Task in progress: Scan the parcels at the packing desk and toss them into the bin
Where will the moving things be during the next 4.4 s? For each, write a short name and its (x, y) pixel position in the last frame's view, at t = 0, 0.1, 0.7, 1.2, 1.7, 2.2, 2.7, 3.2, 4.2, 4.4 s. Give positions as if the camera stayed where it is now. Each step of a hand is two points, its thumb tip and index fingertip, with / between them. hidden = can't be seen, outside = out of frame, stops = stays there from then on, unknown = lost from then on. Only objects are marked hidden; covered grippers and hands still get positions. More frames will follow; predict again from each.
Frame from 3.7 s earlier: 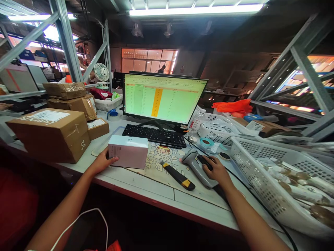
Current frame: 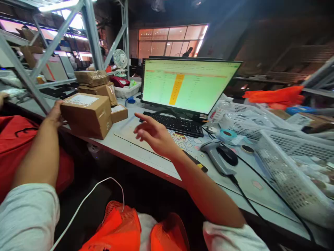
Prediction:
brown cardboard parcel with shipping label: hidden (88, 111) (141, 135) (157, 135) (157, 135) (156, 136) (155, 136) (156, 135) (156, 142) (157, 144)
gray barcode scanner: (217, 158) (217, 158) (217, 158) (212, 152) (163, 169) (203, 147) (206, 166) stops
black and yellow utility knife: (197, 164) (197, 164) (197, 164) (197, 164) (197, 164) (197, 164) (197, 164) (197, 164) (206, 155) (207, 158)
right hand: (135, 132)/(131, 114) (119, 120)/(119, 113) (167, 134)/(169, 130) (206, 156)/(217, 153) (174, 183)/(168, 169) (205, 154)/(210, 154) (191, 131)/(191, 126) (183, 131)/(184, 130) (187, 133)/(188, 139) (189, 137)/(191, 143)

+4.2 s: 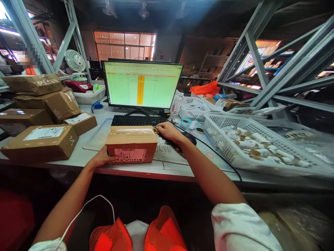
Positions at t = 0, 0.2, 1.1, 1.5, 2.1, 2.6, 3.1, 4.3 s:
brown cardboard parcel with shipping label: (132, 144) (133, 146) (111, 138) (110, 143) (110, 139) (117, 142) (108, 143) (110, 143)
black and yellow utility knife: (175, 144) (176, 147) (154, 132) (134, 132) (141, 131) (170, 134) (170, 149) hidden
left hand: (121, 157)/(119, 141) (121, 158)/(121, 143) (116, 146)/(117, 123) (118, 150)/(122, 127) (109, 151)/(97, 122) (113, 158)/(100, 127) (92, 145)/(89, 129) (110, 140)/(108, 132)
right hand: (157, 129)/(159, 134) (159, 132)/(162, 137) (149, 134)/(149, 134) (133, 130)/(133, 130) (141, 133)/(134, 131) (134, 136)/(131, 133) (152, 145)/(151, 142) (118, 120)/(125, 124)

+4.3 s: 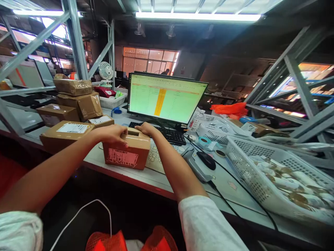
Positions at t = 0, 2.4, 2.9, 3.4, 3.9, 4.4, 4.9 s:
white and light blue product box: hidden hidden hidden (136, 137) (131, 138) (134, 146) (134, 146)
gray barcode scanner: (196, 165) (196, 165) (196, 165) (196, 165) (188, 157) (164, 159) (189, 154)

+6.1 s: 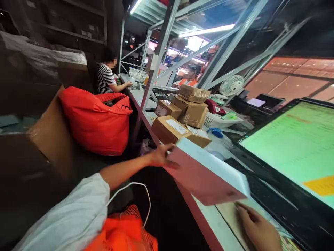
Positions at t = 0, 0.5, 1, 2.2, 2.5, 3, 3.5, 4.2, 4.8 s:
brown cardboard parcel with shipping label: (170, 130) (170, 130) (173, 132) (254, 193) (240, 200) (242, 202) (233, 197) (237, 200) (232, 201)
white and light blue product box: (206, 173) (12, 115) hidden hidden hidden hidden hidden hidden hidden
left hand: (183, 171)/(182, 153) (76, 107)/(77, 108) (174, 120)/(167, 122) (221, 188)/(219, 156) (211, 199)/(217, 164) (222, 200)/(218, 164) (218, 195)/(217, 169) (219, 195)/(218, 171) (216, 198)/(217, 181)
right hand: (246, 209)/(241, 210) (245, 214)/(239, 212) (262, 229)/(251, 221) unknown

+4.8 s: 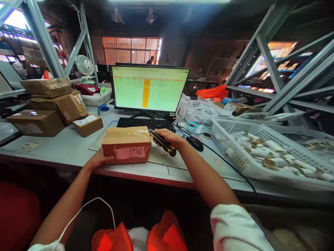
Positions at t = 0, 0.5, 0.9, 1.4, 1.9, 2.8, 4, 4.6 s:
brown cardboard parcel with shipping label: (127, 145) (127, 145) (127, 144) (113, 141) (113, 143) (116, 140) (124, 148) (124, 145)
black and yellow utility knife: (163, 143) (165, 144) (172, 159) (155, 154) (146, 165) (163, 133) hidden hidden
left hand: (115, 157)/(115, 143) (116, 157)/(118, 144) (117, 152)/(114, 139) (115, 150)/(118, 128) (116, 153)/(121, 132) (115, 156)/(102, 128) (128, 147)/(120, 141) (128, 149)/(120, 142)
right hand: (153, 130)/(154, 138) (152, 130)/(153, 137) (156, 142)/(159, 150) (142, 142)/(141, 137) (135, 147)/(133, 142) (128, 136)/(122, 131) (120, 136)/(119, 129) (122, 119)/(123, 118)

